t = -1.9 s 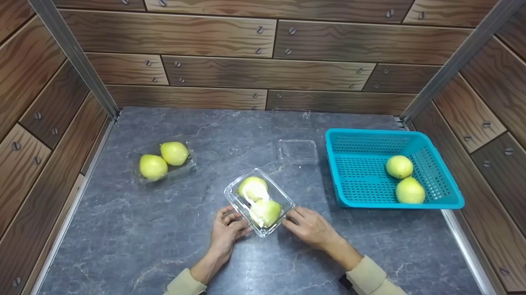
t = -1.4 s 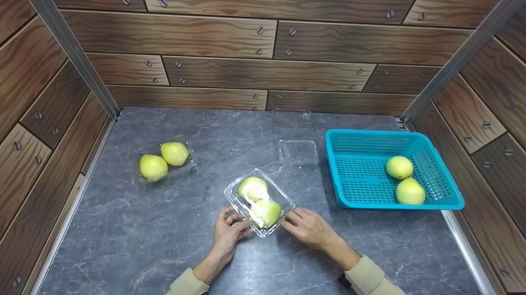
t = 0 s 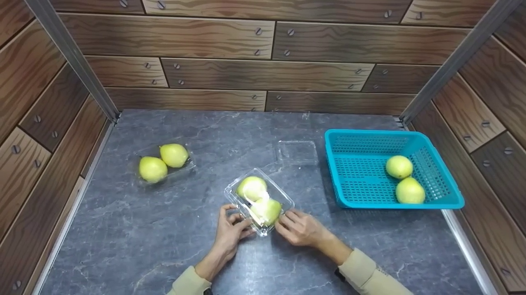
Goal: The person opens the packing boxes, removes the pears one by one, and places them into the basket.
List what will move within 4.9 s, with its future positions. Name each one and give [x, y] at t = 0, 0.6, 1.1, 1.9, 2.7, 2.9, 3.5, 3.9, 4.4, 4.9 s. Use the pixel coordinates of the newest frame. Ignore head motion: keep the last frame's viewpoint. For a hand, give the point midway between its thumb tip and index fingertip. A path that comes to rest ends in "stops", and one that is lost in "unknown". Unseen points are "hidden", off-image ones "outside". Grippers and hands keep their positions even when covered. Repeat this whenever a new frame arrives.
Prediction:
left hand: [253, 216] [253, 215] [252, 216] [252, 217] [251, 218] [252, 219] [249, 215] [239, 203] [237, 190] [242, 181]
right hand: [284, 225] [284, 226] [283, 228] [284, 228] [298, 211] [299, 211] [307, 206] [309, 204] [312, 201] [313, 200]

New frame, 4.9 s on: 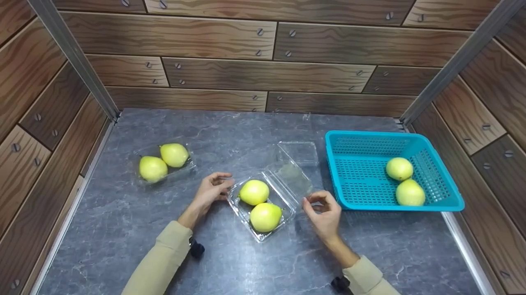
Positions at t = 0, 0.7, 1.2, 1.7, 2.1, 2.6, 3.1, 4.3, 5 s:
clear plastic clamshell box: [266, 200] [265, 200] [266, 200] [265, 200] [264, 200] [262, 201] [259, 201] [250, 203] [246, 203]
yellow-green pear: [254, 193] [252, 192] [251, 195] [250, 199] [249, 201] [247, 205] [245, 210] [236, 214] [231, 213]
left hand: [242, 182] [248, 182] [249, 188] [248, 194] [246, 198] [243, 204] [240, 210] [231, 216] [227, 216]
right hand: [313, 202] [313, 197] [313, 192] [311, 187] [309, 181] [305, 177] [300, 176] [287, 180] [282, 180]

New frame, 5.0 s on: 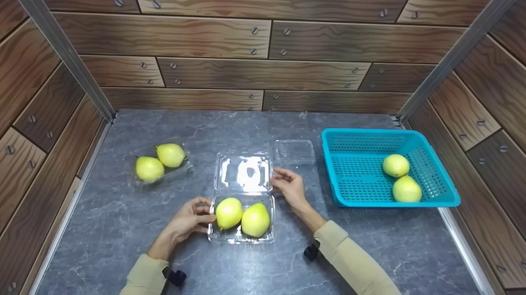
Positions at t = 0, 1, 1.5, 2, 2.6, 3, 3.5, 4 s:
right hand: [279, 179] [277, 177] [283, 174] [279, 180] [274, 202] [267, 215] [261, 217] [260, 220]

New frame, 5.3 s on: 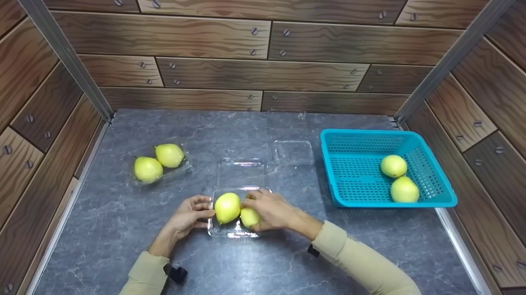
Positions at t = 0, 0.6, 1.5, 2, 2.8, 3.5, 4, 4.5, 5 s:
yellow-green pear: [251, 216] [251, 216] [252, 217] [252, 215] [254, 211] [267, 204] [272, 201] [291, 188] [318, 182]
right hand: [254, 220] [255, 221] [258, 222] [258, 218] [259, 214] [274, 208] [279, 201] [299, 186] [326, 180]

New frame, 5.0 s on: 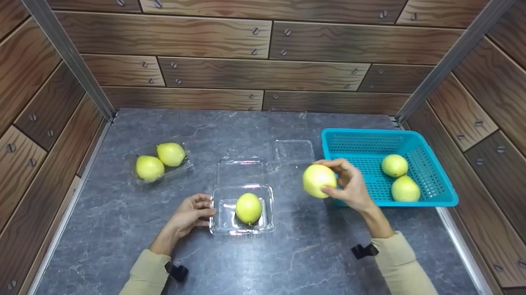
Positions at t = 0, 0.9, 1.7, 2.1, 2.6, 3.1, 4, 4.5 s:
yellow-green pear: [319, 181] [365, 173] [381, 188] [382, 189] stops
right hand: [327, 179] [371, 173] [382, 187] [382, 188] [383, 190] [381, 191] [369, 173] [341, 177]

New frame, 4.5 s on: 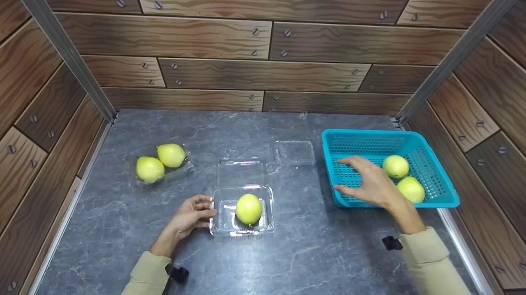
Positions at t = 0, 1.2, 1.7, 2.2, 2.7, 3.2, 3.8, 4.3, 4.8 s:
yellow-green pear: [248, 209] [248, 209] [248, 209] [248, 209] [245, 211] [244, 211] [248, 207] [257, 203] [274, 199]
right hand: [341, 178] [279, 203] [264, 208] [257, 215] [251, 217] [250, 219] [255, 214] [264, 210] [280, 207]

